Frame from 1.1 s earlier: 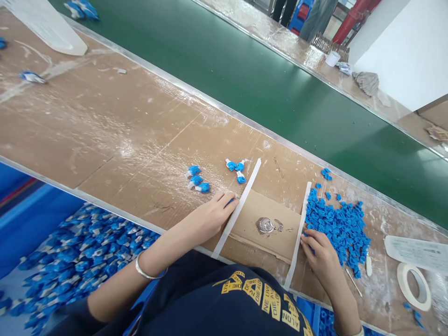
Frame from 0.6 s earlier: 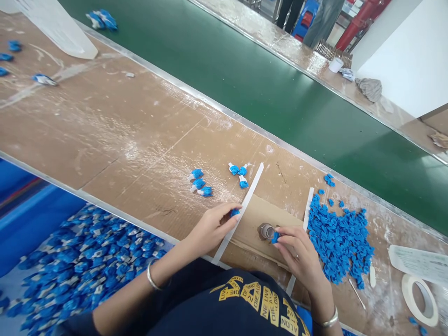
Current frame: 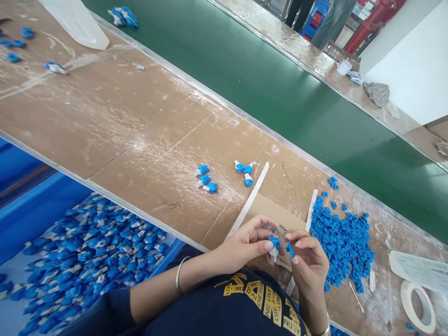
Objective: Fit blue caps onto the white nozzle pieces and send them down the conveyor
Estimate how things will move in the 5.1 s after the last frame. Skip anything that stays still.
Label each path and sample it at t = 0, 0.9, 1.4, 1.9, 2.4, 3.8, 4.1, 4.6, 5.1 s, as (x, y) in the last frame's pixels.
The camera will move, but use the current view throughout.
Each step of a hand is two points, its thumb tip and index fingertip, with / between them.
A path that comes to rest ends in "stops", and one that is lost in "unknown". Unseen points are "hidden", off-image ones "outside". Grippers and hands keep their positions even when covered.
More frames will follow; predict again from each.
blue and white nozzle piece: (274, 246) (271, 248) (247, 224) (229, 205) (215, 191) stops
blue and white nozzle piece: (249, 180) (249, 180) (249, 180) (249, 188) (243, 194) (283, 239) (280, 239) (246, 198) (237, 189)
small blue cap: (289, 248) (274, 248) hidden hidden hidden hidden hidden hidden hidden
small blue cap: hidden hidden hidden (310, 241) hidden (290, 239) (282, 238) hidden hidden
left hand: (276, 246)/(275, 232) (271, 244)/(272, 233) (230, 189)/(235, 182) (249, 190)/(247, 187) (246, 196)/(244, 195) (288, 245)/(285, 225) (286, 244)/(281, 229) (245, 201)/(248, 200) (244, 172)/(248, 167)
right hand: (292, 255)/(294, 250) (284, 267)/(283, 247) (312, 245)/(308, 237) (314, 245)/(309, 237) (308, 248)/(304, 238) (291, 246)/(293, 237) (281, 252)/(281, 242) (312, 235)/(309, 232) (310, 241)/(307, 237)

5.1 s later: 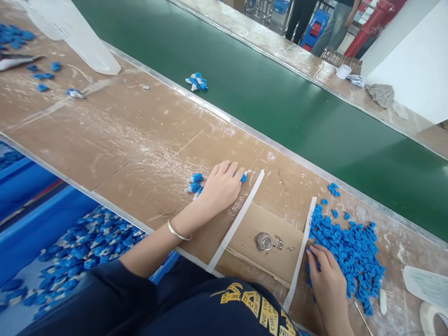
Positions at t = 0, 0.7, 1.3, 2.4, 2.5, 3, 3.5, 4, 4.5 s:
blue and white nozzle piece: (229, 200) (216, 188) stops
blue and white nozzle piece: (244, 177) (246, 208) (263, 234) (278, 256) (277, 256) (244, 213) stops
blue and white nozzle piece: (234, 177) (234, 177) (234, 177) (234, 177) (234, 177) (234, 177) (234, 179) (240, 189) (247, 232)
small blue cap: (309, 248) (286, 253) (290, 253) (282, 255) (280, 255) hidden hidden hidden hidden
small blue cap: hidden hidden hidden hidden hidden hidden hidden (314, 230) (266, 245)
left hand: (237, 181)/(243, 176) (247, 216)/(253, 215) (264, 238)/(267, 240) (284, 256)/(282, 264) (285, 257)/(281, 264) (245, 217)/(245, 211) (233, 182)/(239, 176) (243, 193)/(241, 191) (253, 223)/(246, 238)
right hand: (308, 254)/(306, 249) (287, 260)/(289, 247) (292, 262)/(295, 250) (281, 270)/(279, 260) (281, 273)/(278, 261) (320, 227)/(316, 223) (324, 243)/(311, 230) (317, 235)/(312, 229) (269, 254)/(263, 239)

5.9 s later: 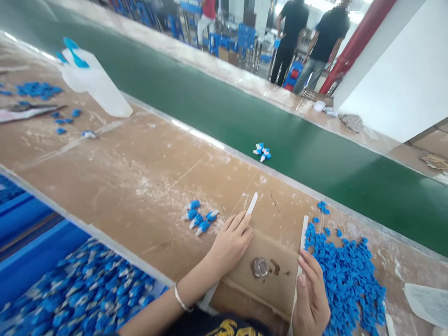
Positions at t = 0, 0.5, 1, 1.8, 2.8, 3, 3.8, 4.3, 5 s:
group of capped nozzle pieces: (194, 214) (194, 214) (198, 215) (205, 216) hidden hidden hidden hidden hidden
bunch of blue and white nozzle pieces: (262, 151) (262, 151) (271, 167) (256, 215) (260, 214) (256, 212) (223, 210) (214, 213) (214, 213)
blue and white nozzle piece: hidden hidden hidden hidden hidden hidden (232, 220) (243, 233) (272, 268)
small blue cap: hidden hidden hidden hidden hidden (308, 258) (264, 268) (287, 268) (291, 277)
left hand: (250, 232)/(250, 235) (258, 181)/(258, 167) (277, 169)/(275, 168) (228, 227)/(231, 208) (265, 230)/(271, 211) (260, 222)/(262, 214) (227, 223)/(230, 218) (243, 239)/(246, 231) (276, 280)/(283, 263)

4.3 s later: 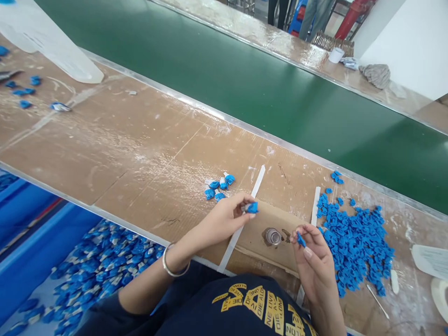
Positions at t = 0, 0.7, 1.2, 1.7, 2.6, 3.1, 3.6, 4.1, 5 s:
blue and white nozzle piece: (251, 207) (287, 243) (290, 250) (286, 244) (272, 173) stops
blue and white nozzle piece: hidden hidden hidden hidden hidden (252, 199) (256, 234) (270, 252) (277, 218)
small blue cap: (301, 240) (307, 249) (296, 252) (287, 244) hidden hidden hidden hidden hidden
small blue cap: hidden hidden hidden hidden hidden (321, 238) (275, 238) (283, 253) hidden
left hand: (252, 213)/(254, 205) (291, 254)/(297, 236) (297, 268)/(292, 247) (295, 257)/(293, 241) (230, 183)/(236, 181) (251, 205)/(256, 196) (258, 224)/(263, 227) (271, 241)/(273, 241) (281, 211)/(273, 212)
right hand: (304, 247)/(305, 228) (308, 258)/(313, 241) (295, 260)/(299, 252) (290, 267)/(293, 246) (321, 242)/(317, 240) (320, 239)/(319, 240) (277, 247)/(272, 234) (284, 262)/(290, 243) (321, 221)/(320, 211)

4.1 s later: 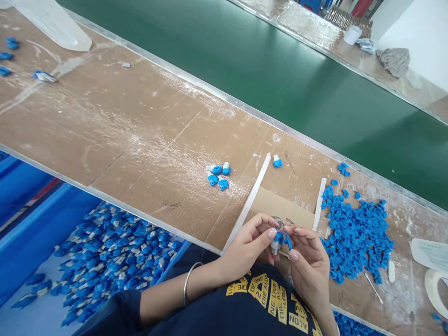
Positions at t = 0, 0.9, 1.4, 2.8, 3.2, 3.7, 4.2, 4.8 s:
blue and white nozzle piece: (277, 240) (284, 206) (253, 134) stops
blue and white nozzle piece: hidden hidden (227, 169) (249, 199) (275, 218) (282, 225) (286, 216) (255, 160)
small blue cap: hidden hidden (325, 206) (289, 234) (305, 230) (286, 228) (286, 216) hidden
left hand: (278, 229)/(278, 229) (290, 200)/(279, 201) (232, 167)/(233, 160) (250, 204)/(256, 196) (280, 222)/(271, 214) (285, 227)/(272, 217) (290, 218)/(276, 212) (224, 173)/(223, 165)
right hand: (290, 250)/(297, 232) (327, 212)/(326, 202) (324, 207)/(319, 203) (288, 241)/(296, 223) (306, 235)/(310, 222) (285, 239)/(296, 226) (289, 234)/(287, 214) (328, 203)/(324, 199)

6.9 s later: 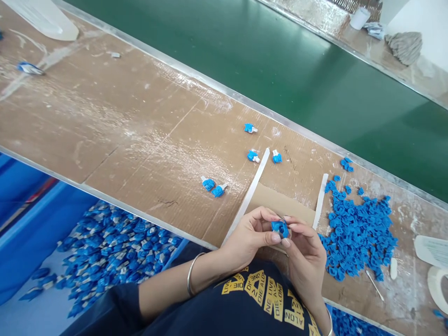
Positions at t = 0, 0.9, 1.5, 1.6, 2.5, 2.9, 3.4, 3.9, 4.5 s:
blue and white nozzle piece: (277, 228) (248, 169) (189, 133) stops
blue and white nozzle piece: (219, 190) (220, 190) (221, 189) (222, 191) (253, 209) (284, 241) (279, 235) (225, 155) (225, 155)
small blue cap: hidden hidden hidden hidden (286, 233) (300, 241) (282, 234) hidden hidden
left hand: (286, 240)/(276, 226) (249, 178)/(253, 163) (217, 192)/(226, 188) (216, 194)/(231, 192) (257, 216)/(254, 204) (291, 252)/(285, 224) (285, 246)/(279, 225) (218, 187)/(218, 171) (218, 188)/(217, 181)
right hand: (283, 239)/(288, 232) (328, 191)/(321, 184) (323, 206)/(320, 199) (323, 206)/(321, 201) (284, 239)/(288, 224) (304, 252)/(302, 232) (282, 260)/(284, 238) (331, 194)/(324, 187) (328, 202)/(326, 196)

